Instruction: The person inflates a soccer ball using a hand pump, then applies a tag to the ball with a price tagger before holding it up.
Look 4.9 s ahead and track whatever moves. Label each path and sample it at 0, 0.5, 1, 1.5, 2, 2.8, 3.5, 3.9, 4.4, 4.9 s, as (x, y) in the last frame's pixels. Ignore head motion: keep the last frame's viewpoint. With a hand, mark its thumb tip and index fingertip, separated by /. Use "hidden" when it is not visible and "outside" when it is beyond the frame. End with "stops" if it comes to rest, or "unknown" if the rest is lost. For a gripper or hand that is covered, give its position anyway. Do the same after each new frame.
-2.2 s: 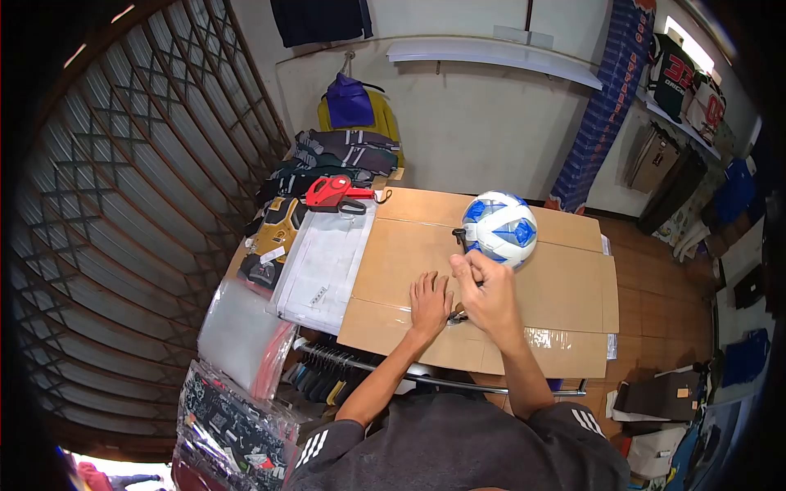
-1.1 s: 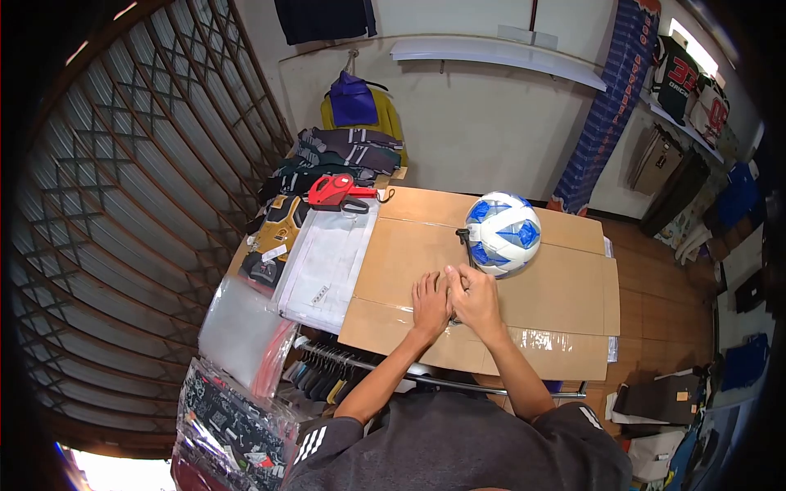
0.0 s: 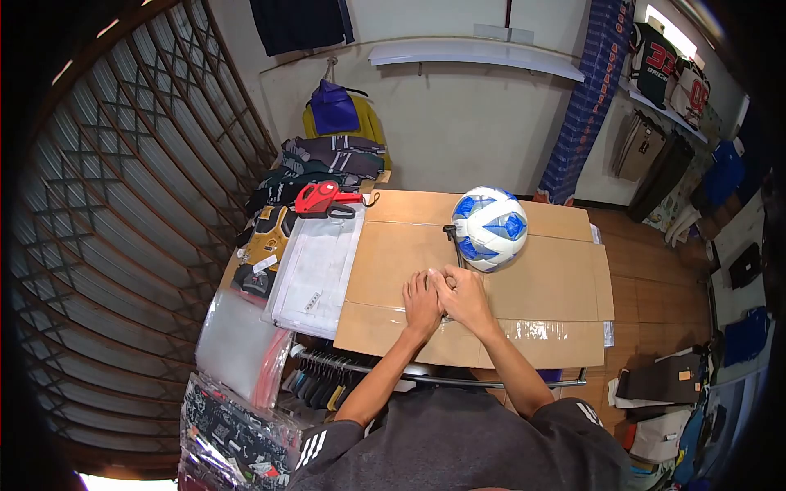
right hand: (433, 271)/(441, 282) (432, 258)/(442, 272) (433, 260)/(446, 274) (429, 263)/(440, 275) (443, 251)/(453, 267) (444, 255)/(453, 271) (438, 275)/(447, 290) (438, 257)/(450, 273) (439, 274)/(445, 285) (437, 263)/(446, 274)

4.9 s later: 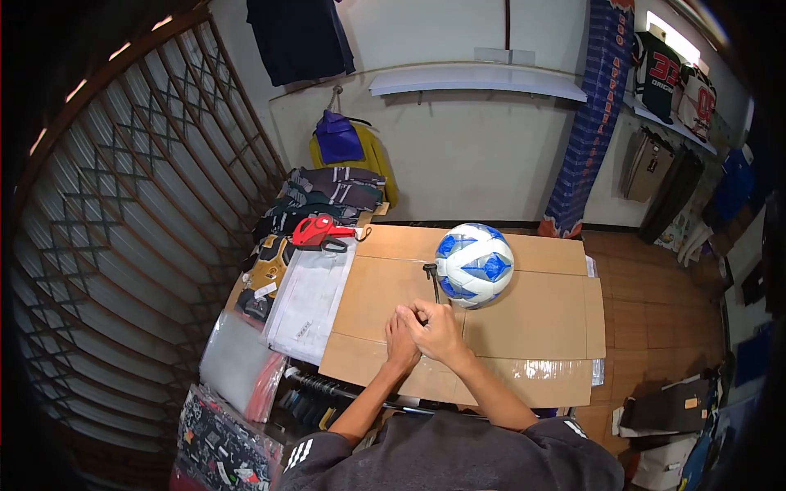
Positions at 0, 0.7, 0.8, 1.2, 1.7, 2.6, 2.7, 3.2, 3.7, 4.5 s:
black hand pump with hose: (421, 320) (434, 325) (434, 322) (431, 328) (436, 323) (437, 330) stops
right hand: (399, 309)/(412, 319) (409, 293)/(413, 307) (410, 295)/(417, 310) (409, 314)/(416, 327) (406, 302)/(413, 316) (410, 309)/(414, 324) (408, 307)/(413, 322) (398, 316)/(405, 324) (408, 309)/(412, 320) (406, 313)/(415, 326)

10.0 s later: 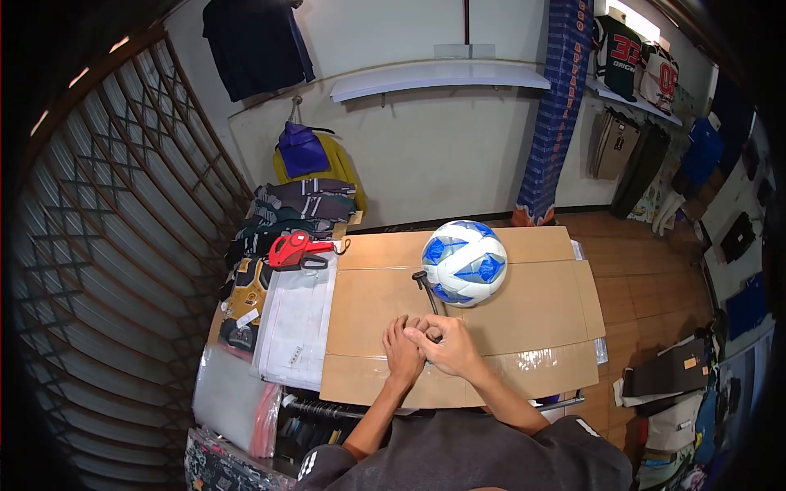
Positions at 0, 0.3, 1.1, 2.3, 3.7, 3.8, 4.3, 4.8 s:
black hand pump with hose: (434, 338) (431, 341) (431, 333) (440, 341) (436, 342) (434, 341) (448, 353) (431, 341)
right hand: (409, 330)/(420, 340) (411, 332)/(420, 345) (413, 323)/(420, 338) (424, 328)/(427, 345) (417, 326)/(421, 343) (416, 326)/(419, 343) (427, 343)/(432, 353) (411, 333)/(420, 341)

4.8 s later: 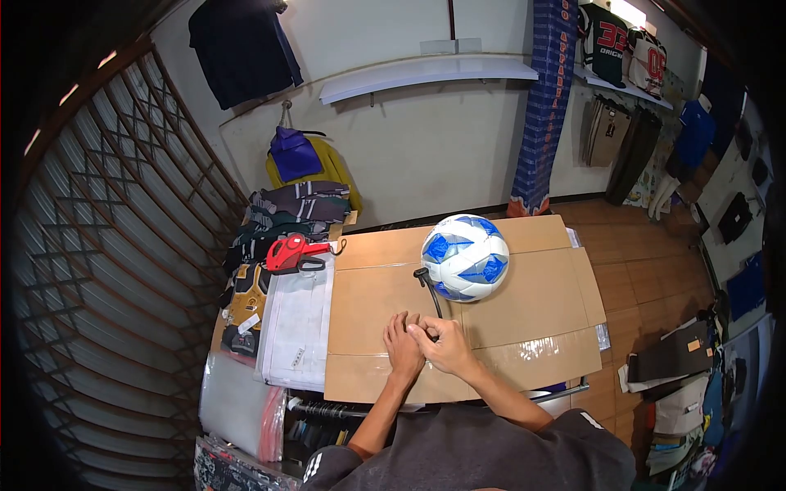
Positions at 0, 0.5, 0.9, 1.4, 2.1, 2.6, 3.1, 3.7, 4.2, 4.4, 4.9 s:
black hand pump with hose: (431, 335) (438, 330) (428, 334) (441, 334) (446, 330) (433, 338) (438, 330) (431, 336) (435, 328) (432, 331) (441, 333)
right hand: (411, 327)/(420, 335) (413, 319)/(420, 327) (408, 326)/(419, 337) (418, 326)/(429, 337) (438, 323)/(442, 335) (422, 338)/(424, 341) (433, 329)/(437, 333) (421, 336)/(425, 339) (428, 321)/(433, 333) (425, 326)/(432, 336) (435, 329)/(442, 339)

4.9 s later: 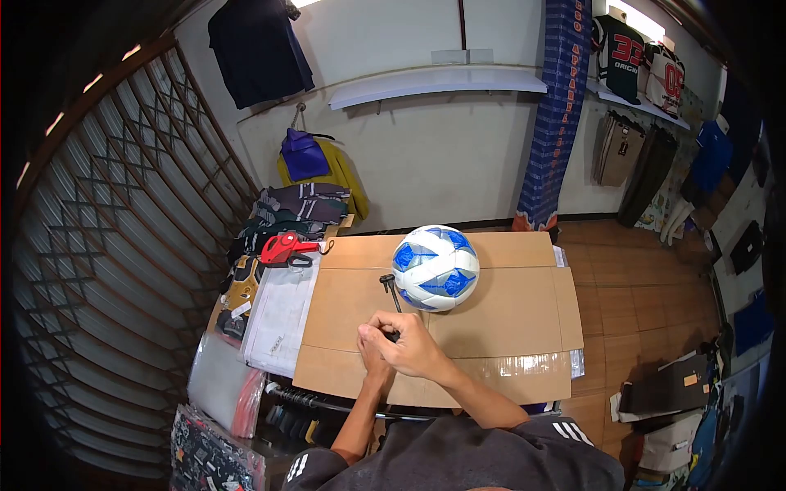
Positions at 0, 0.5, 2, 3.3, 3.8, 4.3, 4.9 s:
right hand: (362, 329)/(372, 339) (369, 336)/(376, 342) (368, 325)/(372, 336) (366, 339)/(378, 349) (372, 330)/(381, 344) (369, 343)/(376, 352) (371, 342)/(382, 351)

